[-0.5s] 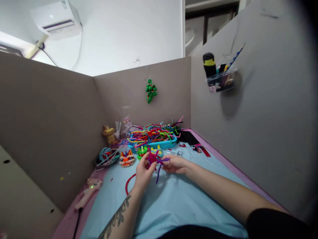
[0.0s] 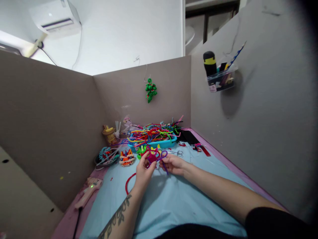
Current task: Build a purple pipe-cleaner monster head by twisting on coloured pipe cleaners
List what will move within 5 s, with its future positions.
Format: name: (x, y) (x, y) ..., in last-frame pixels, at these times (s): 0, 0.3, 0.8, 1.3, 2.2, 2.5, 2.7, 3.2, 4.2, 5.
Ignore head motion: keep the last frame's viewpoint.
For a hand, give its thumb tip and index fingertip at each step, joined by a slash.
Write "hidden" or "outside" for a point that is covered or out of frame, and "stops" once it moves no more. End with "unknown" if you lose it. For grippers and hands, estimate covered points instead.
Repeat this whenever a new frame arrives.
magenta pipe-cleaner monster head: (153, 157) (147, 155) (150, 157) (154, 159) (155, 159) (146, 155) (143, 155) (141, 154) (142, 156) (149, 156)
purple pipe cleaner: (163, 160) (156, 164) (157, 167) (158, 170) (158, 175) (155, 163) (156, 164) (159, 165) (151, 169) (149, 169)
left hand: (155, 162)/(150, 152) (150, 158)/(143, 150) (153, 160)/(147, 152) (158, 164)/(153, 155) (158, 166)/(154, 157) (150, 158)/(144, 152) (146, 156)/(142, 152) (144, 155)/(141, 153) (146, 156)/(141, 152) (152, 160)/(150, 155)
right hand: (162, 161)/(162, 158) (158, 171)/(159, 169) (161, 158)/(161, 159) (161, 160)/(159, 161) (160, 162)/(161, 166) (158, 166)/(158, 164) (157, 181)/(151, 172) (160, 168)/(162, 169) (159, 181)/(152, 181) (159, 165)/(157, 153)

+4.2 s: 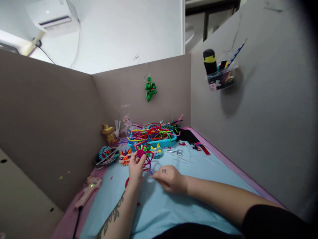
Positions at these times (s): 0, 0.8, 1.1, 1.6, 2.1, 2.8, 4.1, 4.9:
magenta pipe-cleaner monster head: (142, 155) (148, 155) (153, 159) (154, 162) (155, 159) stops
purple pipe cleaner: (150, 168) (148, 168) (153, 172) (146, 162) (155, 153) (155, 152) (158, 148) (158, 149)
left hand: (146, 155)/(140, 151) (152, 158)/(149, 154) (158, 164)/(156, 159) (158, 164)/(157, 158) (159, 164)/(156, 156) (157, 162)/(154, 154) stops
right hand: (158, 180)/(151, 179) (158, 164)/(157, 152) (160, 165)/(156, 164) (161, 164)/(156, 163) (159, 161)/(161, 163) (159, 160)/(161, 163) (162, 157)/(164, 160) (160, 161)/(163, 159)

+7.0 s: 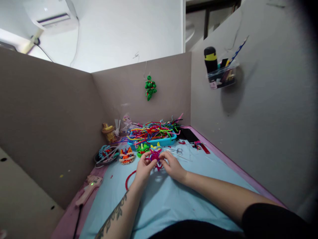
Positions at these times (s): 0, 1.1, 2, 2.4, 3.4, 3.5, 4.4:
purple pipe cleaner: (159, 163) (159, 165) (163, 181) (177, 162) (165, 148) stops
right hand: (163, 161)/(159, 160) (163, 164)/(158, 162) (157, 169)/(159, 163) (161, 155)/(162, 160) (159, 161)/(164, 163) (160, 161)/(165, 163) (160, 158)/(163, 162)

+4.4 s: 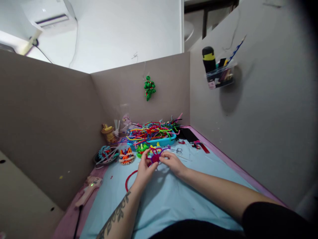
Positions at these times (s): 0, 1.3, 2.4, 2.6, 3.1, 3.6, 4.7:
purple pipe cleaner: (165, 150) (166, 157) (165, 146) (165, 146) (158, 154) (160, 163) (160, 165)
right hand: (160, 158)/(162, 162) (160, 158)/(161, 158) (160, 156)/(165, 157) (160, 156)/(162, 158) (160, 159)/(159, 162) (160, 160)/(163, 166) (162, 164)/(160, 163)

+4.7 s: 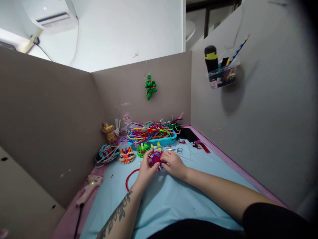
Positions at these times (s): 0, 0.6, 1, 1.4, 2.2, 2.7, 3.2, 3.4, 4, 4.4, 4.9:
purple pipe cleaner: (160, 164) (160, 164) (161, 165) (162, 169) (156, 166) (153, 154) (161, 166) (167, 168) (164, 149) stops
right hand: (162, 163)/(160, 163) (163, 163)/(161, 163) (163, 164)/(162, 165) (162, 164)/(162, 165) (161, 160)/(160, 161) (163, 158)/(164, 163) (161, 161)/(162, 159) (161, 161)/(161, 161) (159, 156)/(162, 161) (161, 157)/(163, 155) (161, 157)/(161, 158)

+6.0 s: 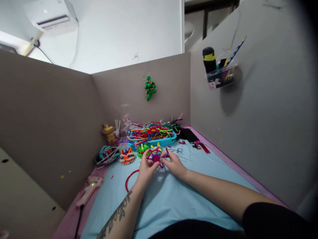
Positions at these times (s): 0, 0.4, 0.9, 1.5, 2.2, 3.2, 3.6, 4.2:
purple pipe cleaner: (166, 152) (166, 150) (164, 151) (165, 147) (160, 149) (159, 158) stops
right hand: (161, 159)/(162, 158) (161, 159)/(161, 157) (160, 159)/(160, 160) (162, 155)/(164, 160) (161, 156)/(162, 160) (163, 162)/(160, 164) stops

